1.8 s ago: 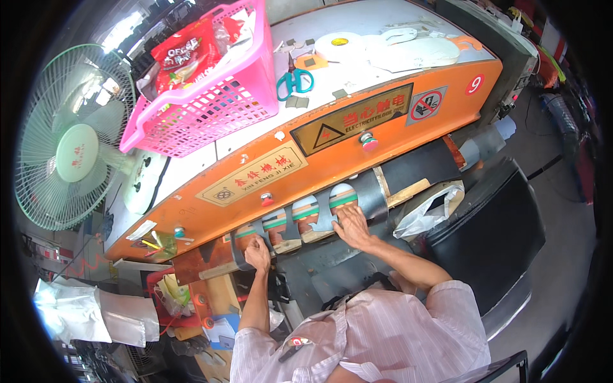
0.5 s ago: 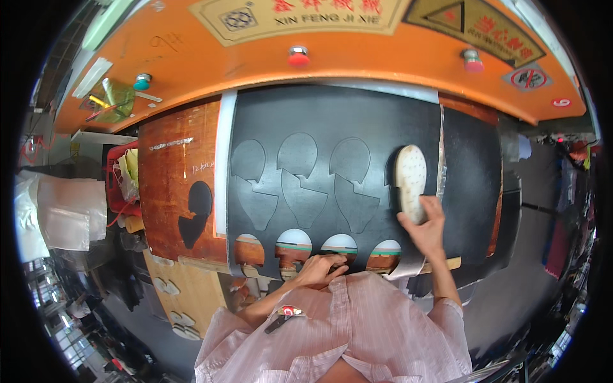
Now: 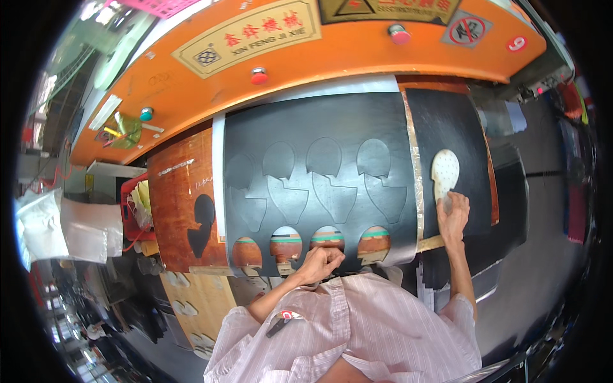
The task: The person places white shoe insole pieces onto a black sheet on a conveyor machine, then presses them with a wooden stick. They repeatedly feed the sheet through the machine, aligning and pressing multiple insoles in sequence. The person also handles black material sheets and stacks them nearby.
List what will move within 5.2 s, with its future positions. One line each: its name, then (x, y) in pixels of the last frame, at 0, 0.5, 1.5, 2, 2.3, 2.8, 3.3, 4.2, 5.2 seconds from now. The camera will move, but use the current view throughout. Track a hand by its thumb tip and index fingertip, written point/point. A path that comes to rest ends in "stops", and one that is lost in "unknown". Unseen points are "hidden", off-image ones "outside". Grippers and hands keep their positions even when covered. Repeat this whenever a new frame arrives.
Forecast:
white insole-shaped cutting die: (444, 178) (442, 159) stops
black sheet with cut-out holes: (321, 182) (318, 178) (325, 164) (329, 168) (324, 169) (323, 172) (324, 175) (320, 170) (282, 167)
black cut insole piece: (379, 179) (376, 185) (324, 190) (295, 154) (256, 148) (307, 197) (242, 161) (242, 161) (211, 197)
black cut insole piece: (329, 179) (329, 179) (331, 184) (299, 150) (255, 145) (300, 195) (232, 158) (226, 159) hidden
black cut insole piece: (283, 182) (283, 182) (283, 182) (283, 182) (283, 182) (304, 190) (230, 158) (223, 159) hidden
black cut insole piece: (244, 191) (244, 191) (244, 191) (244, 191) (244, 191) (244, 191) (244, 191) (218, 158) hidden
left hand: (341, 259)/(338, 263) (360, 228)/(377, 196) (321, 200)/(346, 180) (300, 149)/(312, 160) (271, 157)/(268, 146) (295, 203)/(308, 192) (243, 173)/(241, 162) (226, 162)/(237, 165) (204, 229)/(195, 228)
right hand: (440, 201)/(450, 194) (394, 217)/(392, 210) (348, 208)/(348, 209) (366, 218)/(365, 217) (325, 223)/(326, 221) (324, 212)/(320, 215) (279, 230)/(281, 228) (289, 218)/(292, 212) (213, 176)/(213, 166)

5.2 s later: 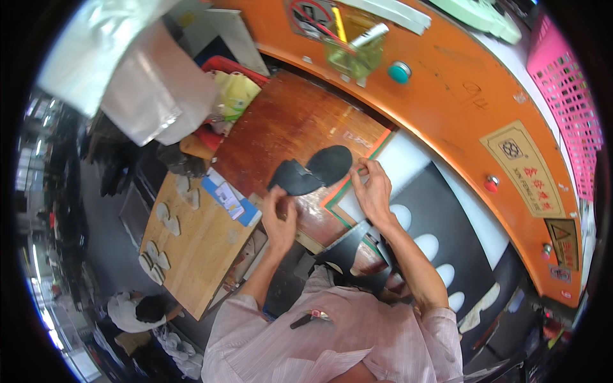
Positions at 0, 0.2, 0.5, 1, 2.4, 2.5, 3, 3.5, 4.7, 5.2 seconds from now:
white insole-shaped cutting die: (480, 307) (480, 307) (480, 307) (483, 302) (411, 210) (414, 209) (414, 209) hidden (389, 223) (445, 285)
black sheet with cut-out holes: (421, 239) (424, 242) (431, 257) (425, 251) (419, 250) (422, 249) (441, 223) (457, 218) (401, 272) (397, 274)
sliding wooden tray with white cutting board: (397, 211) (397, 211) (397, 211) (397, 211) (397, 211) (397, 211) (416, 203) (431, 203) (414, 241) (414, 241)
left hand: (291, 204)/(282, 194) (342, 244)/(338, 231) (365, 223)/(359, 216) (347, 198)/(340, 195) (361, 265)/(356, 252) (363, 261)/(359, 250) (391, 216)/(383, 204) (406, 200)/(397, 183) (345, 279)/(337, 275) (337, 285)/(330, 280)
right hand: (353, 173)/(360, 163) (417, 227)/(422, 221) (462, 321)/(467, 326) (462, 314)/(474, 317) (424, 239)/(435, 220) (440, 243)/(453, 230) (538, 251)/(534, 252) (469, 269)/(473, 266) (388, 249)/(400, 228) (440, 304)/(451, 290)

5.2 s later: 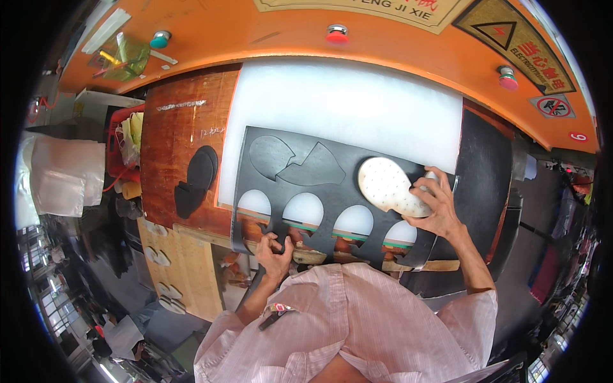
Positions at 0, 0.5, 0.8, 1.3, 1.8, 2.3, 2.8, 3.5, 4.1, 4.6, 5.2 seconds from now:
white insole-shaped cutting die: (393, 189) (397, 182) (423, 227) (423, 227) (423, 227) (423, 227) (380, 269) (460, 248) stops
black sheet with cut-out holes: (335, 199) (337, 174) (345, 159) (350, 119) (359, 129) (342, 171) (330, 243) (332, 237) (326, 238) (328, 263) (322, 226)
black cut insole piece: (295, 163) (295, 163) (295, 163) (295, 163) (295, 163) (295, 163) (295, 163) (295, 163) (295, 163) (295, 163) (306, 207)
black cut insole piece: hidden hidden hidden hidden hidden hidden hidden (383, 235) (381, 236) (276, 206) (299, 200)
sliding wooden tray with white cutting board: (335, 158) (335, 158) (347, 149) (355, 112) (352, 102) (348, 147) (338, 154) stops
left hand: (288, 238)/(276, 236) (286, 214)/(275, 214) (290, 186)/(279, 185) (299, 133)/(285, 135) (297, 133)/(283, 131) (275, 209)/(270, 204) (340, 220)/(342, 207) (380, 232)/(386, 224) (394, 254)/(396, 226) (257, 192)/(288, 198) (323, 221)/(312, 183)
right hand: (409, 212)/(411, 191) (410, 199)/(420, 177) (493, 183)/(491, 190) (492, 191)/(490, 192) (401, 185)/(412, 179) (394, 227)/(413, 216) (383, 260)/(396, 245) (427, 239)/(448, 227) (417, 252)/(423, 231) (434, 251)/(447, 245) (351, 215)/(353, 220)

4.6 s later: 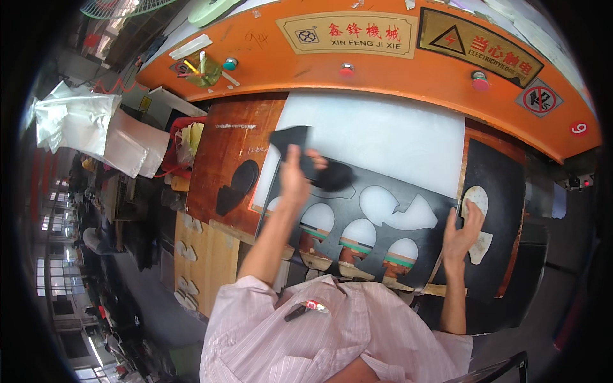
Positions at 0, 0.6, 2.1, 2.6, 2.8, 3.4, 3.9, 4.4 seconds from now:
black sheet with cut-out holes: (350, 222) (346, 207) (340, 203) (339, 206) (339, 206) (339, 206) (351, 207) (355, 217)
black cut insole piece: (332, 191) (323, 176) (194, 122) (245, 184) (233, 181) hidden hidden hidden
black cut insole piece: (308, 158) (327, 177) (205, 122) (254, 186) (240, 183) (247, 180) stops
left hand: (295, 145)/(318, 157) (347, 199)/(337, 162) (211, 115)/(220, 114) (236, 189)/(238, 187) (232, 195)/(220, 196) (252, 203)/(224, 181) (255, 205)/(228, 192) (274, 192)/(275, 193)
right hand: (449, 212)/(459, 203) (369, 186)/(371, 191) (357, 172)/(365, 175) (273, 170)/(277, 168) (254, 163)/(257, 153) (260, 167)/(262, 155) (296, 162)/(297, 153) (438, 235)/(452, 239)

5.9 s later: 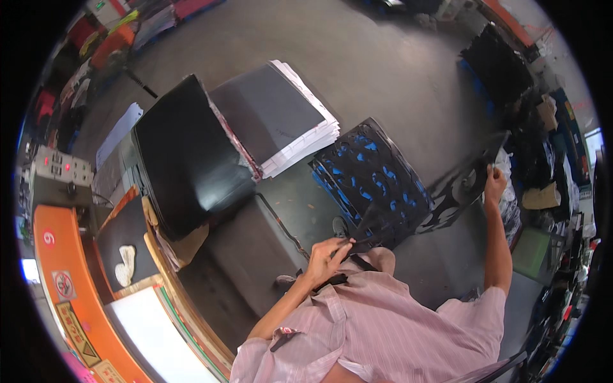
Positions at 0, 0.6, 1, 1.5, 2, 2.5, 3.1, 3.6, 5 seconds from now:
black sheet with cut-out holes: (441, 199) (371, 183) (362, 169) stops
large uncut black sheet: (189, 158) (189, 158) (189, 158) (188, 157) (189, 157) (172, 146) (187, 154) (186, 151) (190, 124)
left hand: (348, 247)/(350, 240) (304, 217)/(299, 213) (272, 312)/(275, 311) (250, 285)/(251, 284) (256, 280)/(257, 279) (222, 236)/(227, 235) (231, 222)/(235, 222) (227, 201)/(230, 208) (175, 149)/(176, 157)
right hand: (489, 165)/(489, 171) (386, 175)/(387, 178) (303, 214)/(304, 214) (253, 184)/(260, 171) (261, 180)/(268, 179) (202, 159)/(216, 163) (229, 163)/(229, 166) (216, 116)/(213, 120) (222, 142)/(239, 152)

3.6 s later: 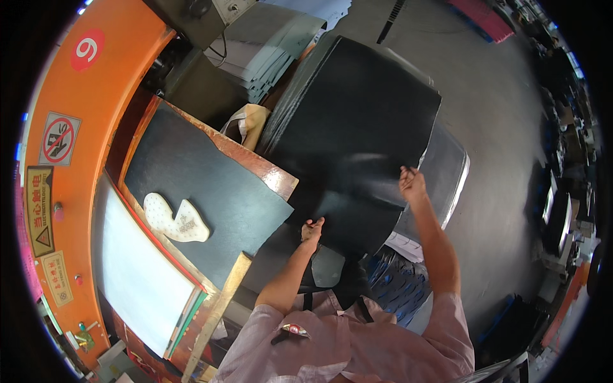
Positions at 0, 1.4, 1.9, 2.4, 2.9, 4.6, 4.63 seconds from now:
large uncut black sheet: (354, 144) (408, 184) (397, 238) (250, 295) (155, 344) (147, 273) (147, 272)
left hand: (321, 218)/(314, 221) (372, 186)/(358, 182) (349, 253)/(327, 262) outside outside (157, 335)/(165, 339) (157, 335)/(165, 338)
right hand: (410, 167)/(404, 165) (408, 279)/(401, 293) (349, 331)/(351, 338) (359, 252)/(363, 221) (237, 297)/(235, 288) (187, 241)/(203, 244) (188, 239)/(204, 244)

